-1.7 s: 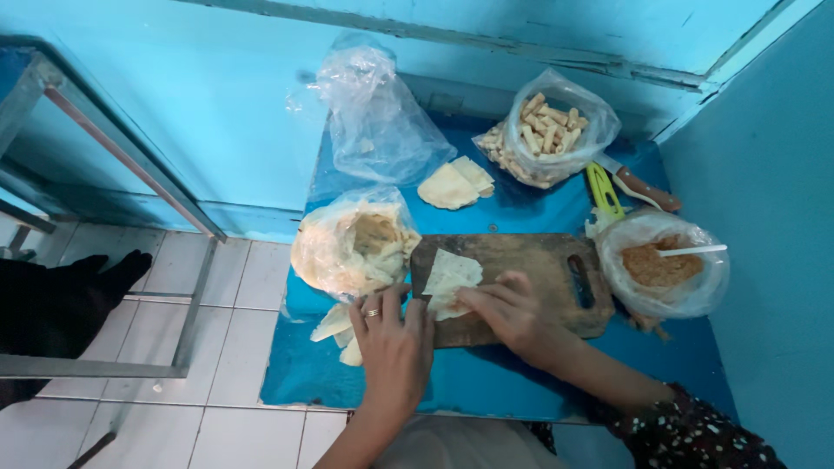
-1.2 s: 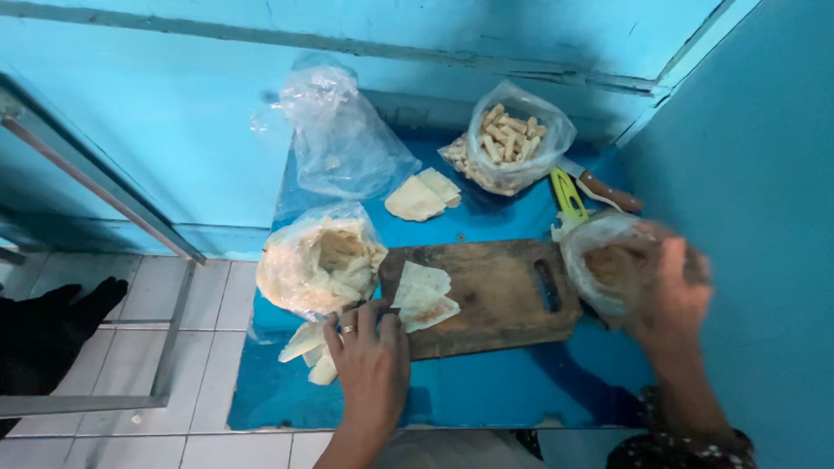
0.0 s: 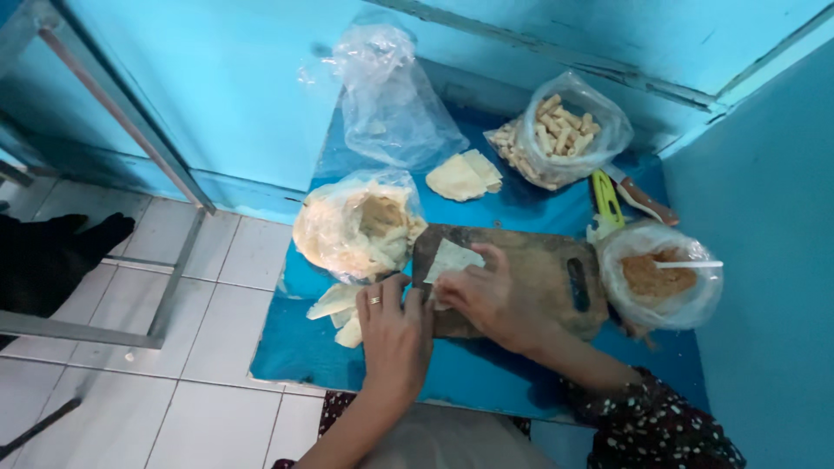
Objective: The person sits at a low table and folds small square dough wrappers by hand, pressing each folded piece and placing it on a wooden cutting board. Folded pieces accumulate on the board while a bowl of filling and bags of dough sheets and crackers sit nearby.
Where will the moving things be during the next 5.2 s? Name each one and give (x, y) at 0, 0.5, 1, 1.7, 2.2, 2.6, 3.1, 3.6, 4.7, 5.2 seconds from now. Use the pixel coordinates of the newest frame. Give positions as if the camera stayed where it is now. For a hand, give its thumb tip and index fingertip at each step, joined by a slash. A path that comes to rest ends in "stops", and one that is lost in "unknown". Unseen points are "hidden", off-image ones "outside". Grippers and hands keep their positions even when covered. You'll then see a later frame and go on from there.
thin dough wrapper: (440, 294) (452, 294) (460, 293) (462, 285) (465, 287) (454, 289) (451, 280) (453, 272) stops
left hand: (430, 303)/(420, 292) (434, 301)/(431, 296) (430, 304)/(424, 292) (447, 296)/(447, 289) (457, 295)/(456, 280) (446, 309)/(448, 294) (453, 295)/(446, 284) (447, 286)/(443, 279) (444, 268)/(443, 262) (439, 272)/(445, 266)
right hand: (441, 301)/(443, 288) (475, 297)/(469, 285) (486, 297)/(492, 270) (482, 288)/(487, 257) (477, 287)/(484, 256) (469, 297)/(471, 278) (463, 294)/(463, 261) (461, 282)/(460, 264) (463, 273)/(465, 249) (461, 271)/(469, 245)

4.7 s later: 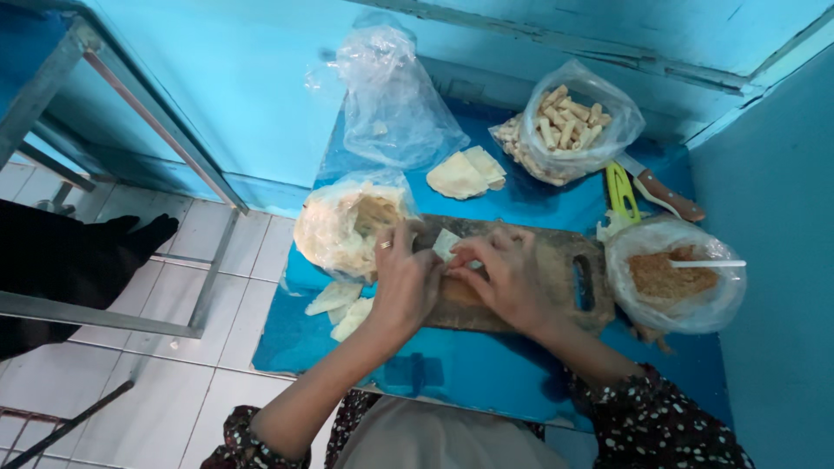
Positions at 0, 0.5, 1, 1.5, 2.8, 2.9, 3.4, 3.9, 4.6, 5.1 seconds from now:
thin dough wrapper: (447, 266) (448, 265) (451, 264) (448, 265) (591, 106) (603, 101) hidden hidden hidden hidden
thin dough wrapper: (447, 244) (447, 244) (447, 244) hidden (465, 269) (473, 278) (497, 268) (481, 274) (441, 264) (442, 276)
left hand: (439, 267)/(438, 261) (435, 271)/(440, 265) (446, 261)/(442, 250) (434, 257)/(440, 224) (449, 285)/(450, 269) (449, 293)/(455, 278) (453, 316)/(463, 297) (426, 290)/(419, 283) (435, 283)/(428, 276) (426, 292)/(426, 282)
right hand: (458, 272)/(458, 248) (456, 270)/(462, 244) (455, 260)/(462, 234) (452, 244)/(453, 216) (586, 110)/(638, 68) (597, 104)/(644, 56) (664, 266)/(678, 225) (638, 280)/(638, 258) (454, 287)/(460, 247) (487, 296)/(470, 268)

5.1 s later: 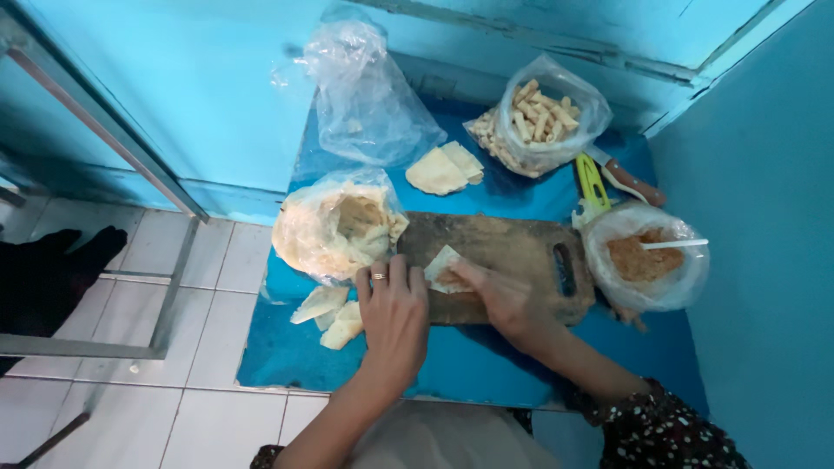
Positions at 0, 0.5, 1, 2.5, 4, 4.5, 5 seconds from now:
thin dough wrapper: (447, 272) (455, 272) (457, 273) (449, 268) (445, 260) (444, 260) (438, 257)
left hand: (416, 290)/(415, 280) (428, 285)/(428, 269) (435, 279)/(440, 265) (433, 306)/(434, 285) (435, 277)/(439, 257) (437, 271)/(439, 255) (421, 238)/(423, 213)
right hand: (476, 290)/(459, 262) (482, 275)/(483, 233) (479, 278)/(486, 229) (467, 288)/(462, 266) (453, 270)/(458, 240) (453, 265)/(451, 239) (445, 250)/(443, 226)

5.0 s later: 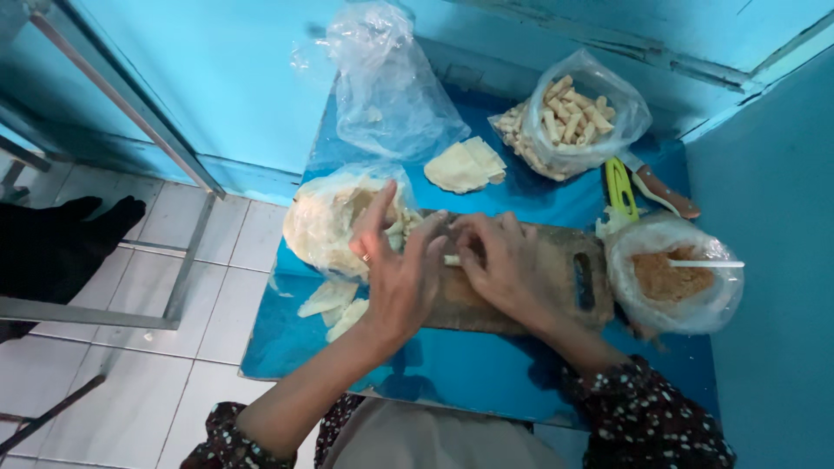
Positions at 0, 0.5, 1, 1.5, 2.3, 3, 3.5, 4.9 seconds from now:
thin dough wrapper: (452, 261) (459, 260) (473, 230) hidden hidden hidden hidden hidden
stack of dough wrappers: (456, 169) (456, 169) (456, 169) (456, 169) (517, 261) (537, 269) (503, 190) (356, 309)
left hand: (436, 241)/(439, 216) (341, 273)/(318, 252) (365, 337)/(343, 304) (350, 315)/(333, 292) (316, 320)/(289, 291) (448, 340)/(448, 315) (437, 350)/(445, 326) (307, 335)/(297, 318)
right hand: (460, 252)/(459, 227) (478, 261)/(470, 224) (483, 235)/(481, 174) (513, 145)/(518, 103) (519, 280)/(533, 248) (560, 282)/(556, 250) (506, 195)/(510, 165) (376, 319)/(366, 289)

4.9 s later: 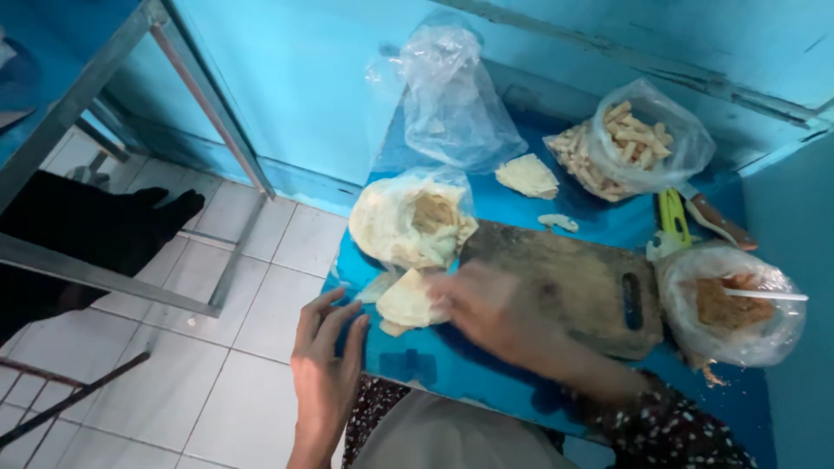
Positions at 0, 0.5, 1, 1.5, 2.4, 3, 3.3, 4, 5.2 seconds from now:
stack of dough wrappers: (413, 300) (425, 275) (469, 279) (484, 289) (523, 284) (516, 279) (488, 285) (493, 300) (481, 292)
thin dough wrapper: hidden hidden hidden hidden hidden hidden hidden (516, 272) (496, 246)
left hand: (364, 320)/(357, 303) (393, 315)/(390, 293) (454, 305)/(453, 276) (461, 300)/(465, 287) (517, 344)/(520, 309) (491, 311)/(490, 282) (440, 284)/(476, 273) (477, 314)/(491, 296) (466, 314)/(484, 302)
right hand: (432, 311)/(426, 280) (438, 275)/(445, 247) (480, 298)/(484, 268) (509, 306)/(515, 278) (545, 293)/(550, 238) (538, 291)/(562, 234) (513, 316)/(527, 284) (531, 273)/(533, 246) (502, 300)/(499, 279)

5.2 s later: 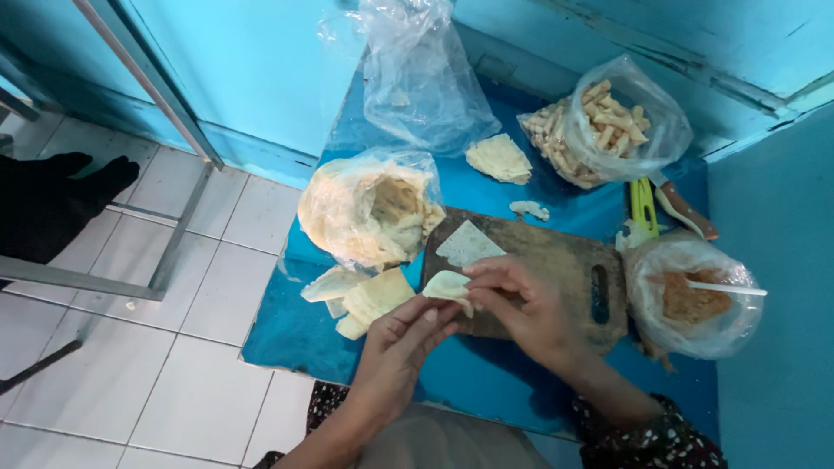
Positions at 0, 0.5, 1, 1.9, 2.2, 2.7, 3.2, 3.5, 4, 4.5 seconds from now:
stack of dough wrappers: (448, 288) (454, 293) (441, 297) (411, 301) (439, 302) (456, 309) (460, 310) (458, 309) (451, 324) (391, 307)
thin dough wrapper: hidden (473, 273) (474, 291) (466, 267) stops
left hand: (432, 312)/(451, 298) (435, 308)/(454, 304) (426, 313)/(446, 298) (384, 314)/(408, 306) (412, 314)/(440, 309) (448, 327)/(457, 309) (450, 332)/(455, 320) (465, 340)/(463, 326) (428, 338)/(421, 342) (366, 318)/(366, 319)
right hand: (471, 297)/(469, 274) (494, 282)/(493, 252) (492, 299)/(499, 251) (488, 282)/(492, 248) (485, 315)/(500, 280) (479, 321)/(487, 289) (473, 327)/(487, 300) (476, 321)/(493, 293) (541, 280)/(544, 246) (486, 313)/(479, 284)

